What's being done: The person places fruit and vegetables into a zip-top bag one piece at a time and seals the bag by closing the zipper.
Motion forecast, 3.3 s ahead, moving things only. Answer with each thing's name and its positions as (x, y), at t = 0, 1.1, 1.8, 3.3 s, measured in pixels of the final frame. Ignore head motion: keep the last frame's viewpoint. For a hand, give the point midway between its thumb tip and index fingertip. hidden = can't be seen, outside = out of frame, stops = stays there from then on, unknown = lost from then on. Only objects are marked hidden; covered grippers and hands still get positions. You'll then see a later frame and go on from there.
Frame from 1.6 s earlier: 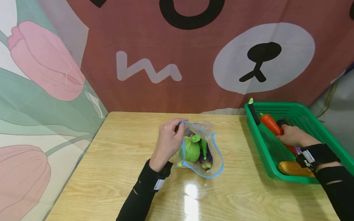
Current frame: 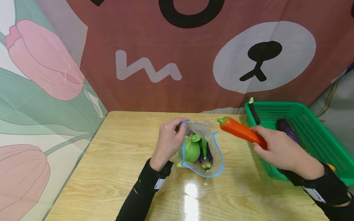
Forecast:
red chili pepper: (242, 132) (209, 147) (201, 142) (192, 127)
right hand: (252, 138) (228, 156) (208, 147) (195, 133)

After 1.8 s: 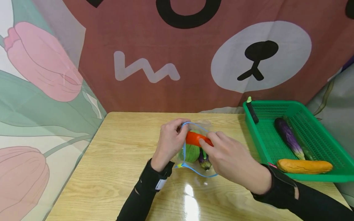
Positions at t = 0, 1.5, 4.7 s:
clear zip-top bag with blue zipper: (196, 150) (196, 148) (193, 139)
red chili pepper: (199, 141) (190, 127) (188, 127)
left hand: (191, 123) (190, 120) (184, 113)
right hand: (207, 145) (193, 132) unknown

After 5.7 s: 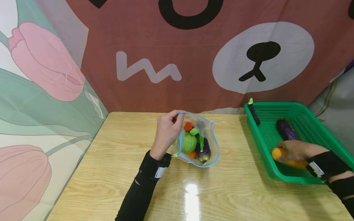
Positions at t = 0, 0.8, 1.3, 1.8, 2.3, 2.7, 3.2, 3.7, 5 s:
long orange squash: (292, 160) (281, 140) (261, 134) (248, 135) (243, 127) (212, 134) (198, 144) (197, 141) (199, 138)
right hand: (279, 155) (272, 132) (258, 130) (249, 130) (256, 118) (219, 130) (193, 137) (191, 134) (245, 117)

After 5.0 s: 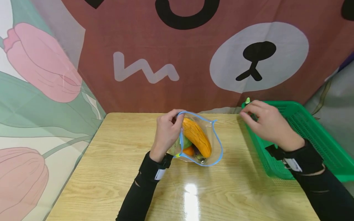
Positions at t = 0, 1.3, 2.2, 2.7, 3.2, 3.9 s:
black eggplant with green stem: (248, 103) hidden (251, 112) (255, 114) (258, 109) (235, 125)

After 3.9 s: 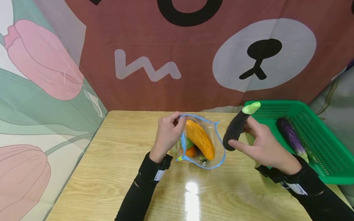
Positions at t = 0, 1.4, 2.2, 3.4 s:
black eggplant with green stem: (237, 127) (197, 143) (194, 145) (200, 151)
right hand: (232, 135) (206, 151) (203, 151) (266, 117)

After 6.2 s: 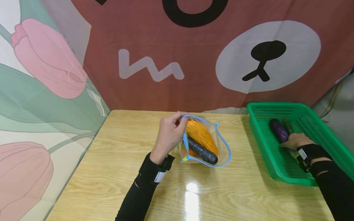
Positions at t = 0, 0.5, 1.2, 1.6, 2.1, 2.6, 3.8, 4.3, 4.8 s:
long purple eggplant: hidden hidden (269, 121) (257, 130) (230, 144) (208, 145) (196, 147) (200, 151) (202, 151)

